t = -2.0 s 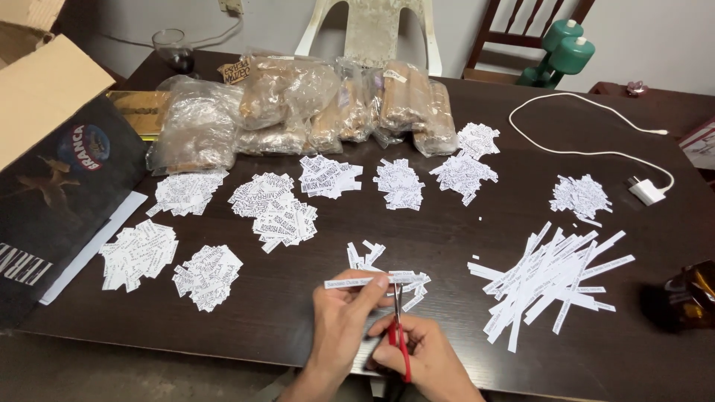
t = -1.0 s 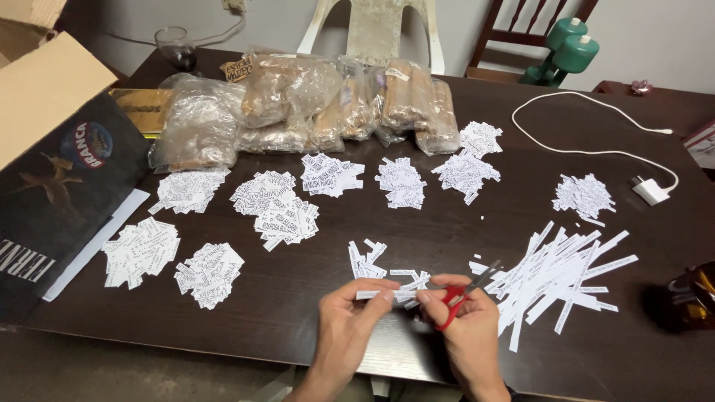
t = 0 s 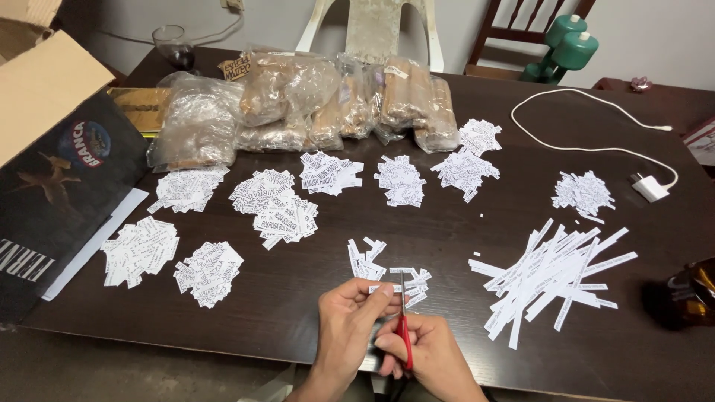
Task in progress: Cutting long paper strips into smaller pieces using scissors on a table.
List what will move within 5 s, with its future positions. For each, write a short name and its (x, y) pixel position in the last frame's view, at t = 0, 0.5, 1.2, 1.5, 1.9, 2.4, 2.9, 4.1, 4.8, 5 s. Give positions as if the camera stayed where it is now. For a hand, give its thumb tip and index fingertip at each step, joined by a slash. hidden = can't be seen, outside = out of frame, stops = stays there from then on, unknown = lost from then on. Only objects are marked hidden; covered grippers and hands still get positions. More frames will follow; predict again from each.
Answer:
red-handled scissors: (404, 324) (546, 333) (619, 351) (577, 356) (509, 365) (519, 329) (457, 304) (455, 314) (410, 324) (409, 325)
printed paper strip: (384, 289) (400, 321) hidden hidden hidden hidden hidden hidden hidden hidden
printed paper strip: hidden hidden hidden (475, 323) (479, 320) (414, 297) (393, 298) (362, 277) (376, 284) (374, 285)
left hand: (389, 286)/(393, 293) (420, 327)/(404, 325) (482, 391)/(487, 358) (448, 373)/(447, 377) (460, 345)/(468, 349) (362, 283)/(348, 268) (396, 298)/(400, 322) (381, 278)/(393, 289) (394, 287)/(407, 298) (393, 286)/(404, 298)
right hand: (377, 336)/(382, 349) (545, 327)/(501, 328) (617, 352)/(571, 330) (544, 349)/(532, 338) (474, 380)/(478, 328) (477, 323)/(479, 327) (414, 307)/(420, 313) (439, 319)/(414, 322) (381, 338)/(388, 339) (379, 339)/(387, 340)

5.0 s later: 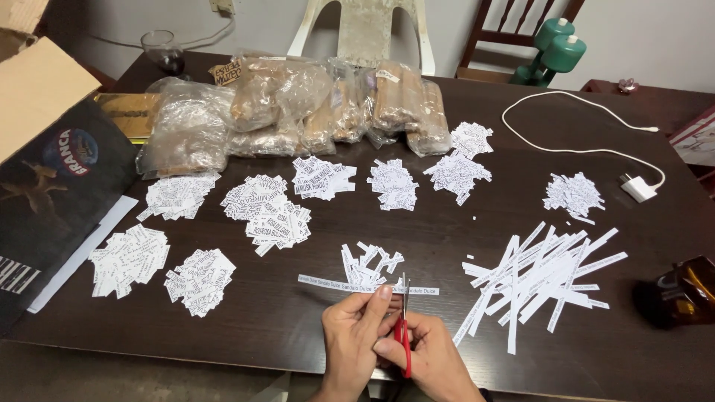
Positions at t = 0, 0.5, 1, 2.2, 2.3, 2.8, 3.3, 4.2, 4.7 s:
red-handled scissors: (403, 328) (445, 301) (410, 327) (447, 302) (453, 299) (391, 333) (393, 331) (395, 339) (386, 334)
printed paper strip: (368, 289) (355, 292) (338, 280) (360, 303) (368, 299) (367, 291) (372, 296) (366, 283) (383, 295)
left hand: (387, 290)/(398, 302) (390, 299)/(398, 305) (360, 279)/(368, 283) (385, 302)/(394, 299) (370, 295)/(381, 291) (370, 286)/(382, 298) (377, 291)/(393, 312) (356, 284)/(364, 284) (374, 298)/(381, 306)
right hand: (374, 343)/(382, 345) (405, 300)/(414, 288) (387, 347)/(380, 333) (407, 299)/(418, 285) (415, 296)/(424, 284) (364, 353)/(361, 345) (366, 345)/(363, 347) (372, 360)/(366, 347) (360, 350)/(361, 351)

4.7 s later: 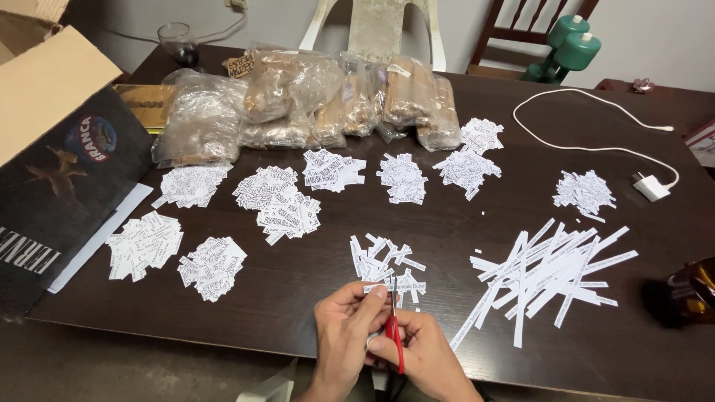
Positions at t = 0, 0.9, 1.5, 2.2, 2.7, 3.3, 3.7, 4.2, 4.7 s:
red-handled scissors: (393, 326) (564, 363) (495, 363) (474, 378) (470, 364) (489, 323) (444, 335) (476, 303) (468, 275)
printed paper strip: (483, 301) (483, 301) (512, 312) (488, 333) (414, 331) (363, 323) (328, 338) (331, 285) (317, 279)
left hand: (383, 289)/(389, 298) (442, 377)/(433, 334) (421, 364)/(422, 373) (410, 346)/(417, 354) (364, 331)/(380, 336) (326, 323)/(347, 334) (378, 373)/(386, 368) (297, 295)/(295, 277) (372, 277)/(378, 288)
right hand: (367, 340)/(368, 341) (538, 362)/(525, 338) (453, 377)/(467, 318) (442, 370)/(447, 365) (427, 359)/(431, 353) (440, 339)/(443, 310) (394, 368)/(410, 358) (426, 312)/(440, 310) (420, 280)/(431, 277)

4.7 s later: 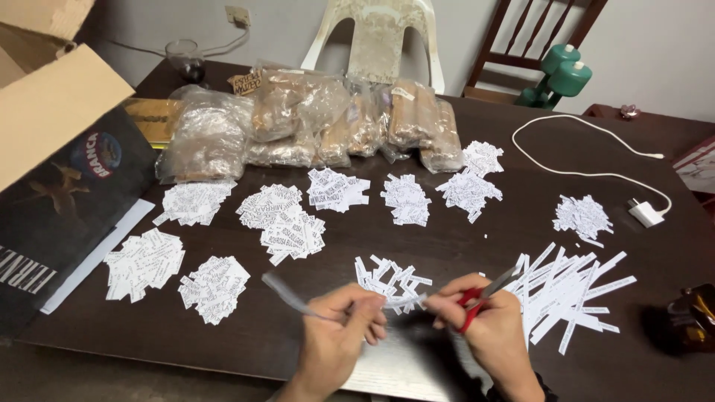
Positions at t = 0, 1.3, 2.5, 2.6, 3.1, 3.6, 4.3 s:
red-handled scissors: (476, 299) (448, 334) (409, 340) (408, 339) (454, 315) (406, 347) (443, 325)
printed paper strip: (346, 313) (350, 290) (366, 301) (348, 301) (363, 307) (367, 288) (365, 303)
left hand: (381, 301)/(387, 311) (382, 284)/(384, 296) (399, 296)/(404, 307) (396, 296)/(401, 307) (399, 306)/(405, 304) (383, 289)/(393, 293) (395, 304)/(403, 300)
right hand: (427, 303)/(438, 301) (428, 353)/(417, 346) (379, 361)/(383, 359) (377, 355)/(384, 362) (417, 312)/(427, 298) (379, 370)/(376, 355) (413, 321)/(413, 313)

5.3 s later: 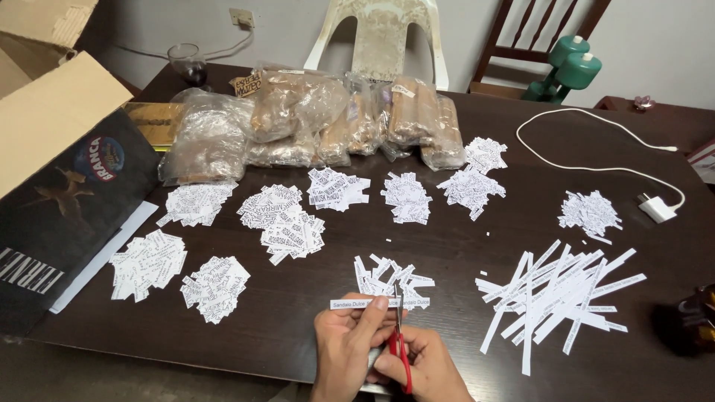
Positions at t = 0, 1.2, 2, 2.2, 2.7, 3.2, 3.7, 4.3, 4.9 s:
red-handled scissors: (398, 341) (400, 342) (508, 363) (564, 387) outside (493, 387) (503, 340) (466, 340) (461, 348)
printed paper strip: (379, 304) (393, 300) hidden hidden hidden hidden hidden hidden hidden
printed paper strip: hidden hidden hidden (502, 306) (492, 348) (451, 363) (390, 300) (338, 283) (411, 294)
left hand: (385, 298)/(392, 309) (382, 297)/(387, 308) (405, 354)/(368, 363) outside/(440, 371) (464, 392)/(464, 397) (433, 358)/(431, 358) (332, 304)/(311, 289) (369, 279)/(381, 296) (448, 302)/(452, 309)
right hand: (375, 357)/(369, 353) (375, 357)/(372, 351) (500, 369)/(467, 371) (566, 390)/(518, 386) (494, 400)/(507, 369) (462, 378)/(460, 371) (458, 337)/(468, 337) (433, 350)/(435, 340) (437, 361)/(429, 352)

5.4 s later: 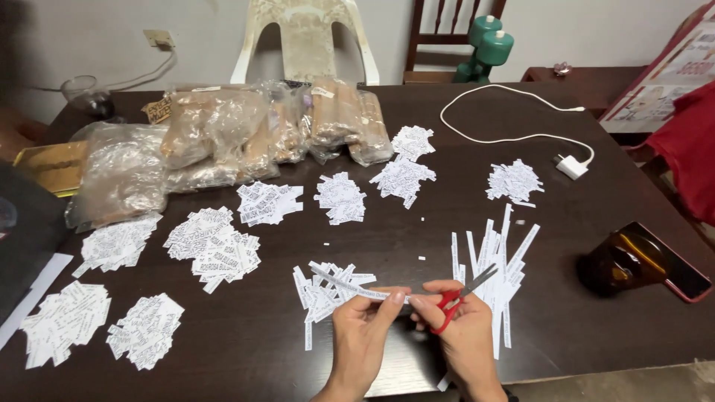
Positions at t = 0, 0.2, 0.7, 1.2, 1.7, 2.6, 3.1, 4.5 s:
red-handled scissors: (456, 299) (453, 293) (362, 333) (382, 327) (387, 322) (355, 338) (394, 314) (347, 346)
printed paper strip: (361, 290) (347, 292) (315, 298) (302, 302) (301, 304) (312, 306) (297, 313) (295, 315)
left hand: (399, 295)/(407, 294) (365, 291)/(368, 287) (338, 293)/(350, 300) (325, 296)/(335, 297) (323, 299)/(333, 296) (335, 300)/(348, 307) (332, 309)/(342, 303) (335, 308)/(337, 314)
right hand: (416, 300)/(425, 289) (417, 291)/(424, 284) (336, 353)/(335, 344) (348, 324)/(348, 319) (365, 324)/(356, 322) (331, 358)/(328, 351) (362, 319)/(364, 298) (323, 368)/(325, 359)

